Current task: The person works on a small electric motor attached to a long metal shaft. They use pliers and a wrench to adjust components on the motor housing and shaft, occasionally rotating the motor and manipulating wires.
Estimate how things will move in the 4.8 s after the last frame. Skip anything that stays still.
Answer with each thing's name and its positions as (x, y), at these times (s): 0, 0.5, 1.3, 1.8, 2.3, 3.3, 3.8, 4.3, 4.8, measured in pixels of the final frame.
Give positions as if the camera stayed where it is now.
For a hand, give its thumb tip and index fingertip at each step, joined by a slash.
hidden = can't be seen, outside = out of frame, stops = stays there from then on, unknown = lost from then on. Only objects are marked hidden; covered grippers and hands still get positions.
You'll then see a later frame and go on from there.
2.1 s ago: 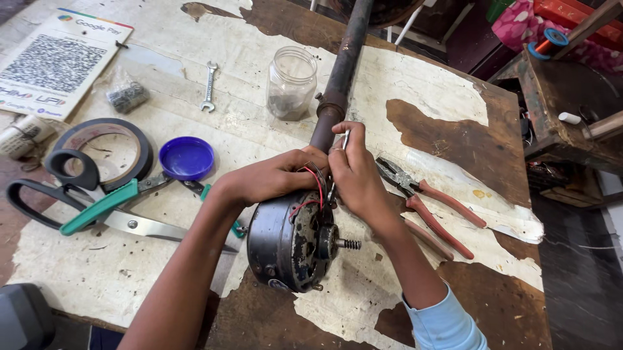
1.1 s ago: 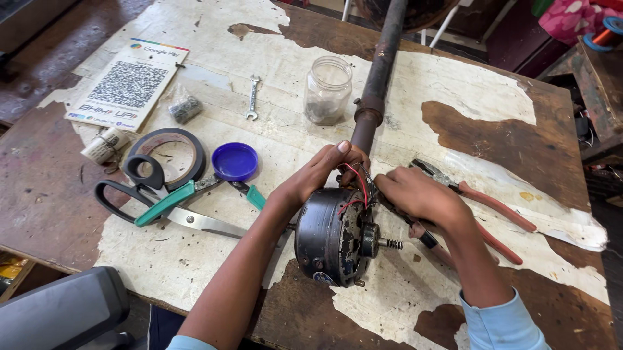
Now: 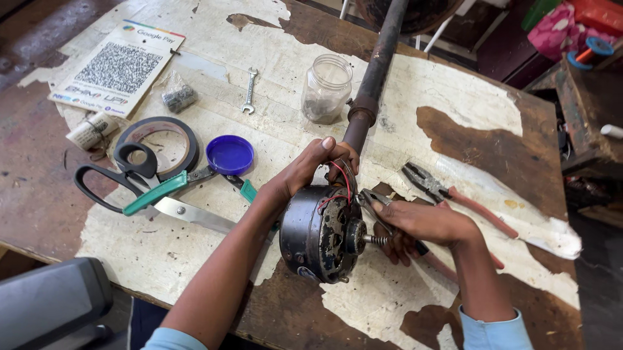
black electric motor on long metal shaft: (319, 230) (328, 232) (360, 241) (377, 247) (384, 250) (362, 245) (354, 246) (357, 231) (352, 237)
left hand: (330, 139)/(354, 172) (349, 144)/(362, 169) (375, 169)/(364, 166) (381, 183)/(375, 165) (392, 191)/(380, 166) (376, 182)/(366, 175) (378, 194)/(379, 182) (378, 188)/(380, 180) (374, 182)/(373, 173)
right hand: (380, 210)/(395, 251) (411, 191)/(410, 180) (381, 166)/(399, 167) (372, 142)/(372, 138) (382, 144)/(380, 137) (379, 130)/(370, 140) (378, 140)/(366, 141) (381, 140)/(371, 143) (381, 133)/(369, 132)

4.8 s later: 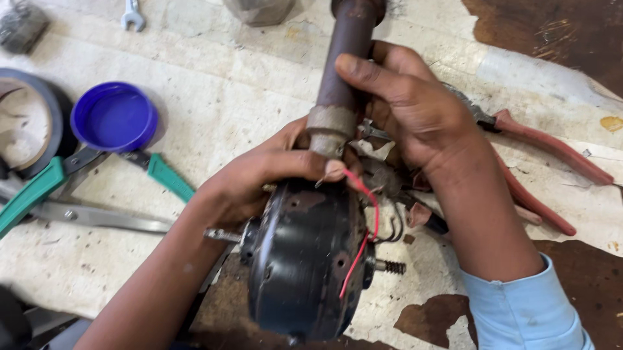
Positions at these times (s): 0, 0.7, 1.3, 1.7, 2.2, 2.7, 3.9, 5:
black electric motor on long metal shaft: (307, 255) (301, 237) (304, 242) (290, 237) (285, 236) (282, 236) (292, 230) (293, 230)
small silver wrench: (375, 132) (375, 132) (378, 145) (371, 171) (370, 204) (364, 185) (366, 199) hidden
left hand: (333, 174)/(348, 132) (316, 152)/(342, 126) (317, 158)/(335, 150) (307, 153)/(332, 144) (317, 141)/(330, 140) (315, 141)/(330, 143) (318, 137)/(335, 142) (315, 139)/(336, 136)
right hand: (348, 66)/(340, 53) (363, 100)/(361, 93) (414, 151)/(418, 141) (381, 170)/(378, 152) (409, 167)/(377, 155) (391, 167)/(355, 157) (375, 165)/(353, 160) (381, 155)/(369, 121)

